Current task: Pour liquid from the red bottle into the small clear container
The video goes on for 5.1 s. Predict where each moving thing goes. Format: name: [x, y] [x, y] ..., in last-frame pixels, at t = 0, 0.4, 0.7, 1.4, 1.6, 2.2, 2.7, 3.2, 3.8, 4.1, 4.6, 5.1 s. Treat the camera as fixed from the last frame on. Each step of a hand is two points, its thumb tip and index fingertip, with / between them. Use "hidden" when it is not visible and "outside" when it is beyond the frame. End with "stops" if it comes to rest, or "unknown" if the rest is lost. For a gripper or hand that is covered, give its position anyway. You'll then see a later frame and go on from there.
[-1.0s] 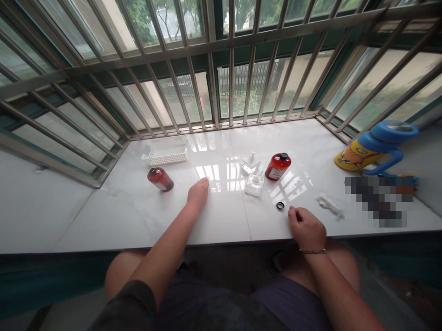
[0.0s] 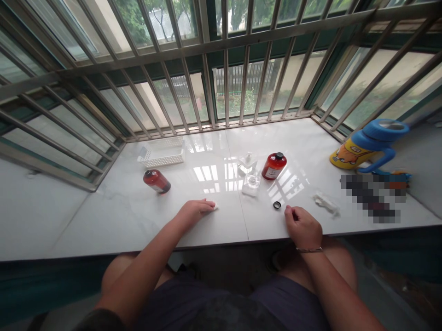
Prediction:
red bottle with white label: [157, 181] [157, 181] [157, 181] [157, 181] [157, 181] [157, 181] [157, 181] [157, 181] [173, 188] [193, 203] [206, 210] [208, 207]
crumpled white tissue: [215, 209] [203, 187] [196, 175] [206, 219] [182, 205] [237, 230] [147, 224] [145, 225] [143, 225] stops
left hand: [210, 210]/[216, 211] [182, 180]/[186, 177] [192, 177]/[197, 175] [205, 218]/[208, 214] [184, 203]/[186, 200] [234, 228]/[239, 227] [144, 221]/[147, 218] unknown
right hand: [289, 208]/[290, 218] [288, 208]/[291, 218] [288, 208]/[291, 218] [288, 208]/[291, 219] [288, 208]/[291, 218] [288, 208]/[292, 219] [288, 209]/[291, 218] [274, 208]/[284, 201] [280, 207]/[285, 203] stops

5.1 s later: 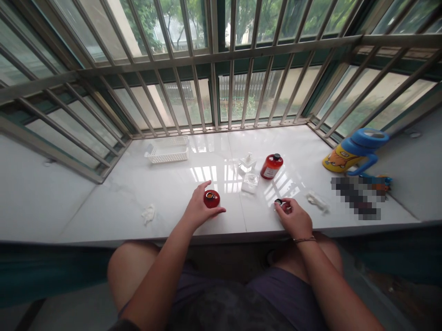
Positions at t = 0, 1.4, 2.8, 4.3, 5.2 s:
red bottle with white label: [211, 200] [214, 202] [218, 199] hidden [198, 168]
black bottle cap: [279, 202] [211, 197] [213, 198] hidden [195, 158]
left hand: [224, 210]/[212, 185] [220, 204]/[217, 191] [223, 203]/[219, 192] unknown
right hand: [276, 205]/[281, 203] [213, 199]/[206, 199] [217, 204]/[217, 191] [321, 218]/[322, 216] [310, 200]/[315, 194]

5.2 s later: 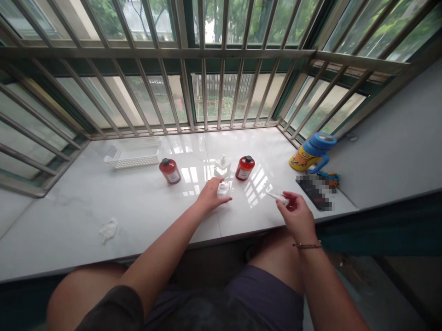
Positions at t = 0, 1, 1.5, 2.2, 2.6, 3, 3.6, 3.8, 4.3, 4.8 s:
small clear square container: [224, 189] [213, 216] [214, 216] [214, 215] [214, 215] [214, 216] [213, 216] [213, 216] [211, 213] [221, 209]
white pump head with tube: [279, 198] [208, 212] [212, 210] [211, 210] [210, 211] [211, 211] [210, 210] [210, 210] [210, 207] [223, 205]
left hand: [230, 199]/[226, 180] [217, 224]/[211, 205] [219, 225]/[210, 206] [219, 225]/[210, 206] [220, 224]/[210, 205] [219, 223]/[210, 206] [215, 222]/[210, 207] [214, 222]/[209, 206] [210, 220]/[207, 205] [197, 237]/[193, 219]
right hand: [278, 200]/[282, 194] [208, 218]/[207, 207] [218, 225]/[217, 203] [218, 224]/[222, 204] [216, 226]/[221, 205] [214, 228]/[222, 201] [206, 216]/[213, 194] [207, 214]/[213, 195] [205, 214]/[211, 206] [215, 207]/[224, 196]

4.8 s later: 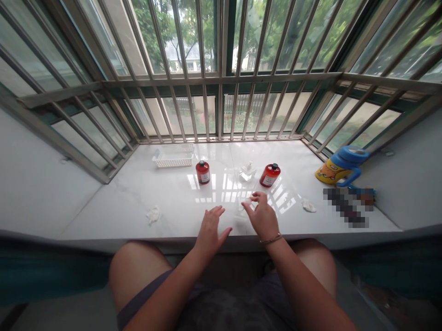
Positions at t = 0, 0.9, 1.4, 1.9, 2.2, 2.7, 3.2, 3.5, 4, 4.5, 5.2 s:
crumpled white tissue: [153, 215] [153, 215] [162, 216] [188, 212] [203, 210] [228, 206] [236, 191] hidden hidden hidden hidden
small clear square container: [247, 209] [286, 199] stops
white pump head with tube: [250, 204] [290, 194] stops
left hand: [227, 227]/[225, 211] [146, 227]/[149, 222] [163, 213]/[167, 213] [209, 207]/[213, 207] [233, 213]/[238, 213] [226, 208]/[231, 207] [233, 195]/[238, 197] [264, 207]/[266, 212] [218, 187]/[223, 189] [268, 202]/[270, 206] [219, 183]/[224, 181]
right hand: [245, 202]/[253, 195] [299, 193]/[308, 192] [305, 208]/[310, 208] [303, 209]/[308, 208] [303, 209]/[309, 207] [303, 209]/[308, 207] [302, 209]/[306, 207] stops

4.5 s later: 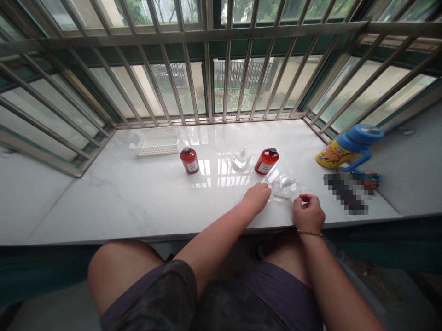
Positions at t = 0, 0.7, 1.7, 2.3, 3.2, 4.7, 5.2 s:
red bottle with white label: [189, 161] [189, 161] [189, 161] [189, 161] [189, 161] [190, 190] [190, 192]
black bottle cap: [186, 150] [186, 150] [186, 150] [186, 150] [186, 150] [186, 186] [186, 187]
crumpled white tissue: hidden hidden hidden [148, 206] [128, 210] stops
left hand: [262, 192]/[265, 196] [208, 172]/[214, 170] [132, 210]/[137, 207] [144, 204]/[146, 202] [144, 203]/[146, 196] [197, 193]/[188, 179] [197, 192]/[189, 178]

